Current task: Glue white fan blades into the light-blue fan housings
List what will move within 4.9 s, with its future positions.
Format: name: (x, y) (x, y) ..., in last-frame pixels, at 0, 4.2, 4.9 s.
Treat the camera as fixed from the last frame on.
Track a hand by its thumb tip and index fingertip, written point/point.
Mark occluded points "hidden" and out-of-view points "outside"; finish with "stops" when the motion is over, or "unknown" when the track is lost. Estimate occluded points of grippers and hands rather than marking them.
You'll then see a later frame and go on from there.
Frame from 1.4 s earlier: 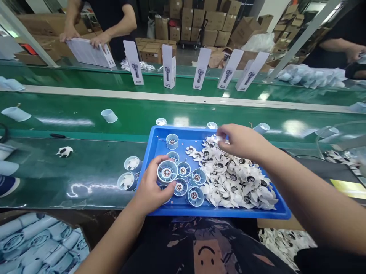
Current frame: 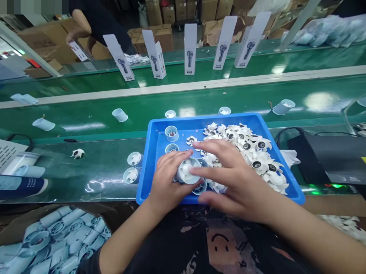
light-blue fan housing: hidden (161, 162) (177, 172)
left hand: (201, 176)/(193, 154) (175, 164)/(165, 149) (189, 180)/(179, 159)

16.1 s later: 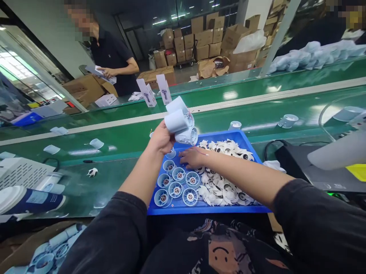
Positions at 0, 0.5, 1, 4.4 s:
bunch of light-blue fan housings: (181, 122) (190, 145) (178, 154) (176, 155)
left hand: (185, 120)/(184, 116) (189, 146)/(192, 142) (182, 160)/(180, 155) (185, 194)/(183, 172)
right hand: (186, 168)/(181, 161) (209, 172)/(200, 166) (207, 173)/(200, 170) unknown

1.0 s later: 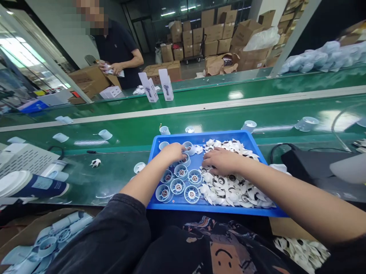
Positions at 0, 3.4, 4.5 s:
left hand: (186, 157)/(184, 153) (189, 191)/(188, 170) (195, 186)/(191, 166)

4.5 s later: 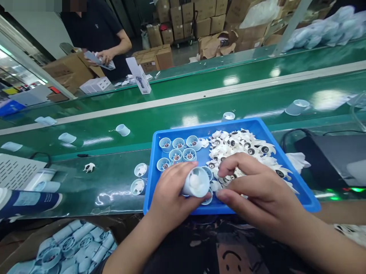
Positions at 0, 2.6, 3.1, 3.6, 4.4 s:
light-blue fan housing: hidden (266, 204) (220, 177) (175, 167) (186, 185)
left hand: (213, 192)/(205, 168) (285, 218)/(276, 198) (230, 191)/(226, 160) (185, 175)/(176, 152) (200, 197)/(191, 172)

